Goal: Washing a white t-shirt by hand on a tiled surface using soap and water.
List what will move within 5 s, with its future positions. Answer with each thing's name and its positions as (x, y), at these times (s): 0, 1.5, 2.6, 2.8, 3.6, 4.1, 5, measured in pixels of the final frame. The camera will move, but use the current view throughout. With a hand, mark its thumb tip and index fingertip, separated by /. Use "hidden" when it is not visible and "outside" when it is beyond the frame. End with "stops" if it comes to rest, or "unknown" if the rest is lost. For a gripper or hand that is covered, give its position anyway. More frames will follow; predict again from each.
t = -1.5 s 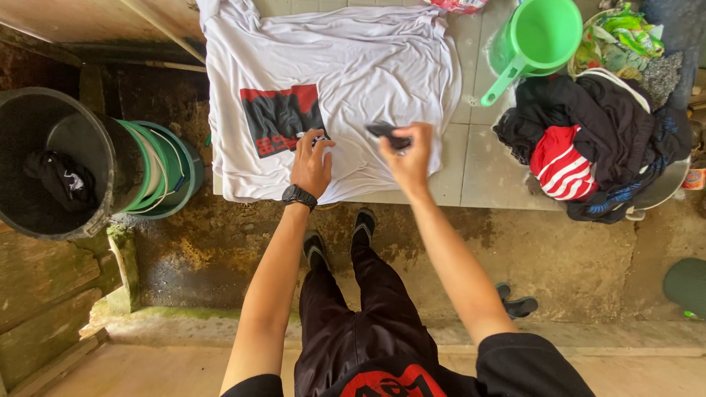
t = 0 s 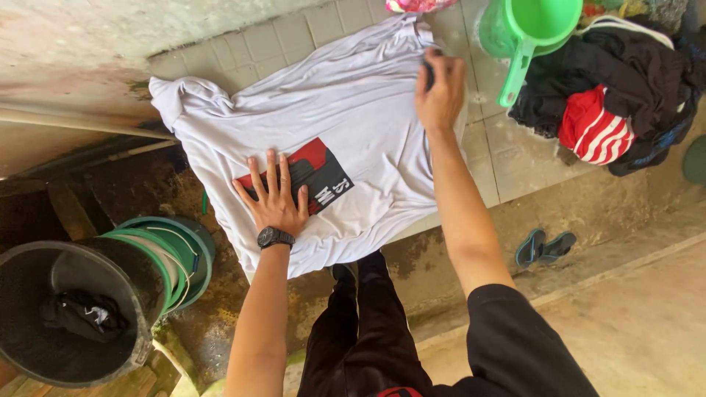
white t-shirt with red and black print: (314, 149) (329, 134) (334, 138) (328, 138) (335, 126) (333, 133) (337, 128)
black scrubbing brush: (430, 69) (378, 119) (424, 135) (421, 134) (434, 155) (318, 148) (269, 115)
left hand: (305, 185)/(284, 153) (305, 182)/(285, 162) (325, 220)/(320, 219) (325, 223)/(314, 223) (344, 246)/(329, 247) (285, 170)/(279, 160) (260, 150)/(242, 121)
right hand: (407, 74)/(412, 56) (365, 133)/(368, 112) (413, 143)/(417, 122) (412, 143)/(413, 122) (425, 161)/(426, 142) (314, 154)/(315, 129) (284, 110)/(270, 95)

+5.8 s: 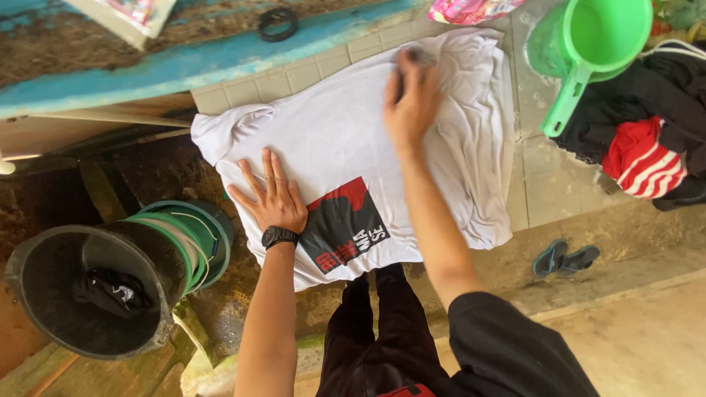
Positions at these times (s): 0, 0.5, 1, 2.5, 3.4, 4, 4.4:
white t-shirt with red and black print: (362, 154) (363, 163) (359, 171) (360, 158) (375, 170) (372, 160) (376, 170)
black scrubbing brush: (406, 71) (429, 79) (368, 76) (507, 99) (329, 131) (387, 118) (467, 140)
left hand: (290, 182)/(274, 154) (294, 185)/(278, 156) (285, 186)/(270, 159) (287, 184)/(269, 156) (309, 188)/(306, 161) stops
right hand: (382, 80)/(390, 59) (410, 86)/(418, 67) (344, 82)/(343, 63) (481, 103)/(490, 85) (337, 136)/(329, 119) (384, 136)/(380, 118) (456, 145)/(483, 123)

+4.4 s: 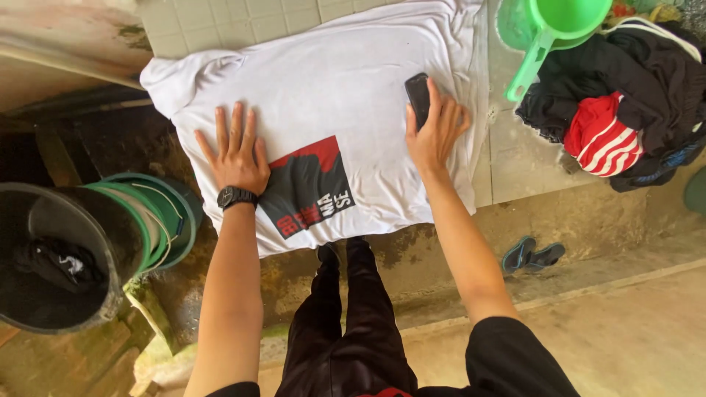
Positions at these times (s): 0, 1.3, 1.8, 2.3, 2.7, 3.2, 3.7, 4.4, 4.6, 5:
white t-shirt with red and black print: (325, 124) (311, 122) (310, 112) (310, 118) (304, 112) (292, 119) (293, 116) (298, 118) (300, 115) (310, 122)
black scrubbing brush: (418, 97) outside outside (380, 20) (401, 83) (413, 101) (431, 117) (459, 61) (331, 153) (379, 103)
left hand: (258, 140)/(253, 111) (181, 126)/(180, 139) (156, 67)/(147, 74) (263, 156)/(250, 160) (229, 127)/(215, 128) (293, 198)/(275, 165) (295, 202)/(280, 170) stops
right hand: (408, 103)/(434, 77) (367, 6)/outside outside (379, 37)/outside (397, 89)/(404, 60) (393, 111)/(392, 91) (409, 129)/(411, 111) (425, 73)/(435, 48) (338, 154)/(325, 135) (370, 115)/(367, 93)

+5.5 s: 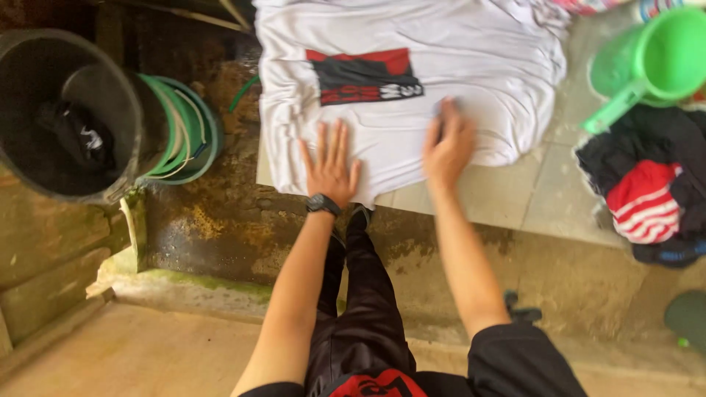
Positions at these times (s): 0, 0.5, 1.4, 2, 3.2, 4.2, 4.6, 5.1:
white t-shirt with red and black print: (403, 79) (392, 77) (376, 58) stops
black scrubbing brush: (445, 117) (369, 145) (474, 147) (520, 132) (525, 142) stops
pink detergent bag: (590, 4) (590, 4) (590, 4) (590, 4) outside (327, 136) (329, 140) (367, 147)
left hand: (357, 159)/(345, 126) (331, 197)/(319, 170) (309, 173)/(311, 148) (523, 110)/(516, 93) (456, 88)/(426, 62) (281, 172)/(297, 160) (278, 176)/(295, 164) (278, 179)/(296, 166)
right hand: (425, 124)/(436, 103) (356, 153)/(367, 131) (484, 146)/(473, 141) (532, 142)/(566, 127) outside (355, 136)/(361, 130) (359, 142)/(364, 138) (389, 150)/(393, 137)

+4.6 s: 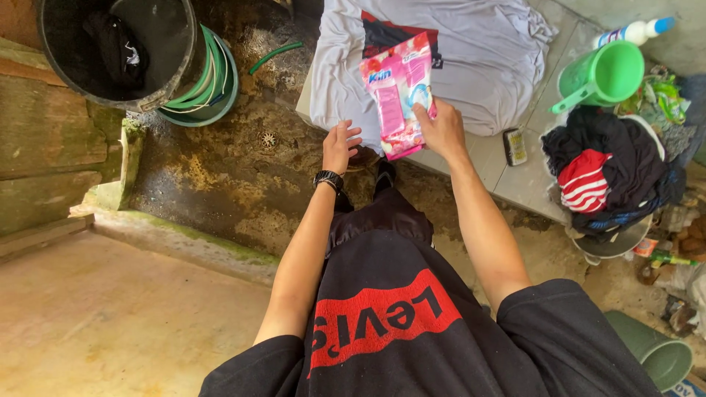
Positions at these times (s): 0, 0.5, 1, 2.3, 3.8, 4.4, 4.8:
white t-shirt with red and black print: (430, 55) (430, 55) (430, 55) (430, 55) (430, 55) (421, 57) (449, 49)
black scrubbing brush: (515, 146) (515, 146) (515, 146) hidden (441, 47) outside outside
pink detergent bag: (400, 96) (431, 100) (478, 45) outside stops
left hand: (341, 123)/(349, 122) (341, 125)/(350, 123) (400, 105)/(399, 93) (502, 67)/(495, 62) (390, 135)/(381, 125) (428, 113)/(428, 98) (367, 99)/(346, 93)
right hand: (417, 106)/(418, 107) (442, 113)/(443, 108) (480, 74)/(477, 65) (518, 61)/(540, 54) (430, 55)/(439, 33) outside (495, 5)/outside

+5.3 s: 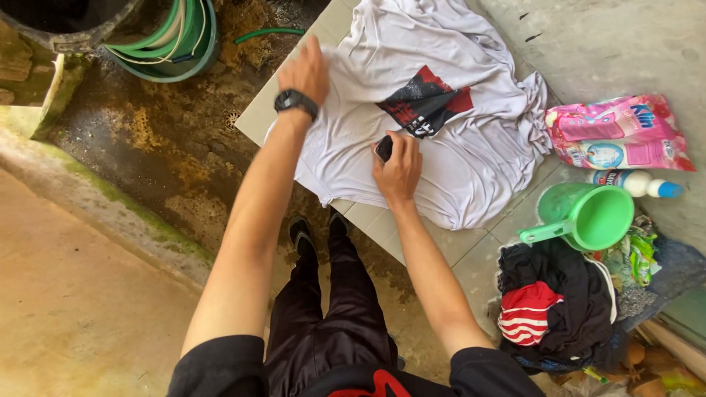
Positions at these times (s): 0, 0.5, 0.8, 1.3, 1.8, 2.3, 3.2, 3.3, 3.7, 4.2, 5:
white t-shirt with red and black print: (421, 116) (415, 112) (414, 107) (419, 107) (422, 107) (423, 111) (424, 113) (420, 123) (420, 123) (395, 124) (422, 143)
black scrubbing brush: (384, 149) (393, 140) (335, 139) (321, 122) (322, 82) (331, 32) (367, 128) (364, 145) stops
green plastic water scoop: (590, 217) (590, 217) (590, 217) (590, 217) (590, 217) (590, 217) (590, 217) (590, 217) (590, 217) (590, 217) (585, 246)
left hand: (322, 56)/(311, 49) (327, 116)/(318, 97) (317, 139)/(303, 110) (316, 140)/(303, 111) (318, 138)/(306, 108) (318, 138)/(306, 108) (316, 139)/(306, 111) (317, 142)/(305, 115) (358, 211)/(359, 196) (431, 264)/(424, 262) (422, 262)/(418, 249)
right hand: (372, 146)/(389, 132) (375, 142)/(392, 117) (332, 143)/(335, 124) (327, 116)/(325, 98) (318, 72)/(322, 60) (328, 37)/(329, 21) (367, 143)/(366, 121) (382, 169)/(385, 149) (396, 221)/(404, 212) (452, 266)/(463, 257) (538, 233)/(526, 230)

